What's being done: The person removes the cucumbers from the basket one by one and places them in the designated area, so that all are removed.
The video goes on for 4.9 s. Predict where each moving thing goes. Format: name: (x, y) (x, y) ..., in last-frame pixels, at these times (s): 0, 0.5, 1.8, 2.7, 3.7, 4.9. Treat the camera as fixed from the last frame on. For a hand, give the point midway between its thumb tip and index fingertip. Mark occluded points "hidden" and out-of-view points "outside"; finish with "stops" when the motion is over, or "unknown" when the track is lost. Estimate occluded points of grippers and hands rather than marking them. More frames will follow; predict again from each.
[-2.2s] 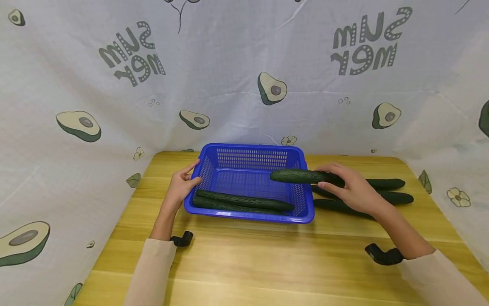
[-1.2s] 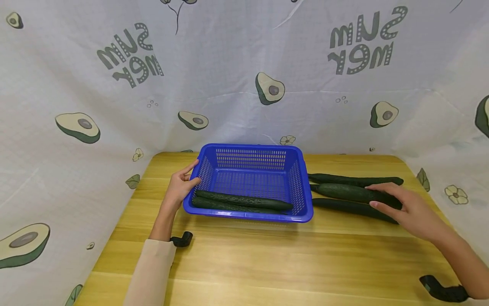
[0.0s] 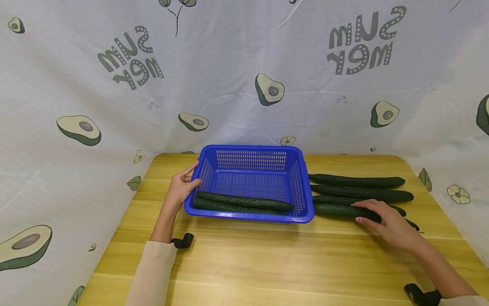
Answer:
right hand: (366, 214) (365, 216) (365, 211) (308, 186) (255, 192) (254, 205)

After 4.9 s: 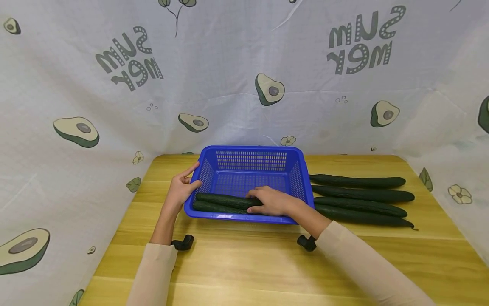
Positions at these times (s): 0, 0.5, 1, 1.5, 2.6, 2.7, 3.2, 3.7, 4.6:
long curved dark green cucumber: (244, 202) (245, 197) (244, 190) (259, 182) (308, 186) (312, 186) (338, 188) (361, 198) (374, 221)
right hand: (254, 206) (254, 201) (254, 191) (268, 183) (320, 187) (325, 187) (352, 191) (378, 198) (385, 223)

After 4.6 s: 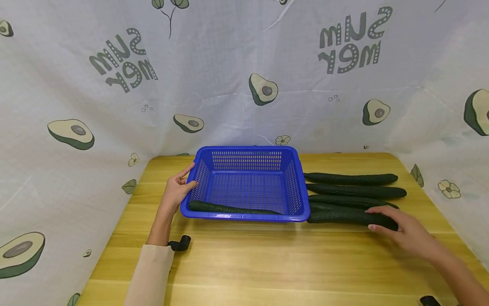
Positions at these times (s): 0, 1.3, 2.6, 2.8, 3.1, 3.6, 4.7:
right hand: (379, 220) (375, 229) (335, 192) (323, 188) (298, 186) (265, 190) (241, 203)

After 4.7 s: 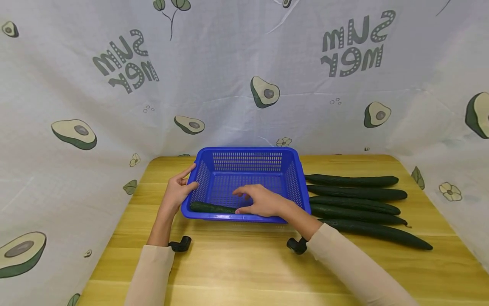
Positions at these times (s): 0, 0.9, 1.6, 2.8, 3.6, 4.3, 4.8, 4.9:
tapered dark green cucumber: (235, 211) (236, 211) (238, 204) (249, 177) (302, 175) (348, 195) (365, 211) (366, 215)
right hand: (242, 205) (245, 215) (243, 205) (256, 176) (310, 174) (360, 193) (379, 208) (380, 213)

